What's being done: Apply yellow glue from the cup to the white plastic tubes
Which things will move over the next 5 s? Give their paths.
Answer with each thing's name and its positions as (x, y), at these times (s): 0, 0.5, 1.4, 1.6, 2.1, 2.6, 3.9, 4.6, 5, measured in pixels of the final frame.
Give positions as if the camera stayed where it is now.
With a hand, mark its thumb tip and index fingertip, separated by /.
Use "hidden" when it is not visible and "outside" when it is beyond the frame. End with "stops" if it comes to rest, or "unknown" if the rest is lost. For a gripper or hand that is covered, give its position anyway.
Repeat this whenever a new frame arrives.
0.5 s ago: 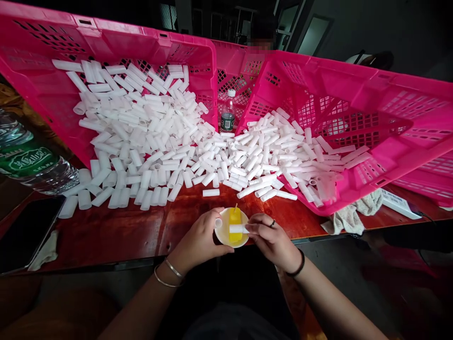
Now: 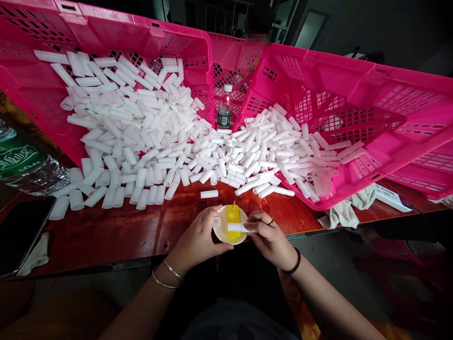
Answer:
white plastic tube: (240, 227) (242, 228) (243, 216) (246, 232) (284, 298) hidden hidden hidden hidden
translucent white tube cap: (217, 222) (218, 222) (205, 217) (224, 230) hidden hidden hidden hidden hidden
white plastic tube: (284, 192) (284, 192) (284, 192) (284, 192) (284, 192) (281, 190) (238, 224) (235, 227) (236, 228)
translucent white tube cap: (209, 194) (209, 194) (209, 194) (209, 194) (209, 194) (212, 194) (213, 222) stops
left hand: (230, 246)/(224, 215) (230, 248)/(224, 215) (208, 226)/(212, 216) (215, 239)/(224, 225) (282, 311)/(283, 288) (211, 197)/(217, 194) (225, 248)/(219, 217) (225, 248)/(217, 222) (226, 247)/(218, 223)
right hand: (250, 233)/(243, 226) (250, 232)/(245, 223) (252, 222)/(249, 214) (248, 240)/(246, 228) (300, 273)/(301, 297) (288, 196)/(284, 193) (243, 233)/(237, 222) (247, 235)/(239, 232) (246, 238)/(241, 235)

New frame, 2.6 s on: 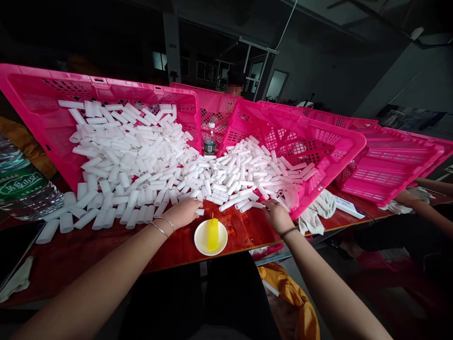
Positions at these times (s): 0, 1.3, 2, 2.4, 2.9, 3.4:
white plastic tube: (260, 206) (221, 238) (219, 240) (220, 241) (234, 235) (244, 216)
translucent white tube cap: (199, 212) (200, 236) (200, 238) (200, 238) (191, 230) (200, 236)
left hand: (198, 214)/(203, 212) (210, 261)/(204, 231) (210, 261)/(203, 236) (211, 259)/(203, 236) (197, 242)/(194, 228) (204, 240)/(207, 228)
right hand: (265, 211)/(261, 208) (225, 243)/(219, 233) (228, 246)/(221, 242) (227, 248)/(223, 245) (242, 240)/(242, 235) (252, 218)/(250, 215)

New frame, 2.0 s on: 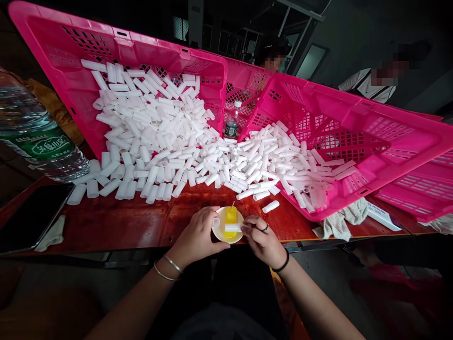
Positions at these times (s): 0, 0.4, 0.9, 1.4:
white plastic tube: (236, 228) (237, 228) (254, 225) (280, 210)
translucent white tube cap: (216, 222) (216, 222) (208, 213) (220, 222)
left hand: (225, 246)/(220, 221) (226, 245)/(220, 221) (214, 226)/(213, 211) (224, 226)/(226, 215)
right hand: (246, 235)/(239, 231) (245, 237)/(241, 233) (262, 232)/(263, 227) (279, 211)/(274, 208)

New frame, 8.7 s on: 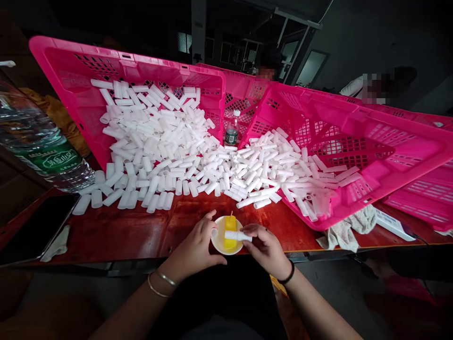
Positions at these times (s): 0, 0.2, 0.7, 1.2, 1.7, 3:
small cup of yellow glue: (227, 235) (229, 233) (229, 234) (229, 234) (227, 233) (235, 245)
translucent white tube cap: (214, 232) (215, 229) (215, 230) (216, 230) (214, 230) (235, 263)
white plastic tube: (238, 236) (236, 236) (237, 237) (235, 237) (238, 238) (267, 270)
left hand: (225, 261)/(219, 232) (227, 260)/(221, 227) (227, 255)/(223, 227) (227, 255)/(224, 224) (225, 255)/(222, 225) (218, 264)/(232, 250)
right hand: (246, 241)/(244, 237) (249, 244)/(241, 244) (247, 244)/(240, 241) (246, 246)/(238, 238) (245, 241)/(241, 232) (263, 278)/(259, 262)

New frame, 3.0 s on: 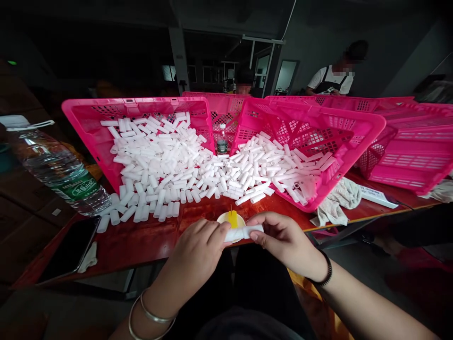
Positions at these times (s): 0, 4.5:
off-white towel: (338, 202) (234, 301)
left hand: (220, 238)/(229, 227) (119, 300)/(133, 287)
right hand: (249, 234)/(248, 228) (345, 282)/(342, 282)

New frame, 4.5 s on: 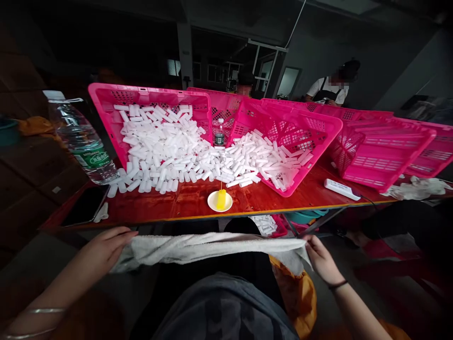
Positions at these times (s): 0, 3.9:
off-white towel: (216, 247) (216, 263)
left hand: (128, 239)/(137, 235) (162, 276)/(165, 271)
right hand: (302, 242)/(302, 245) (280, 245)/(278, 243)

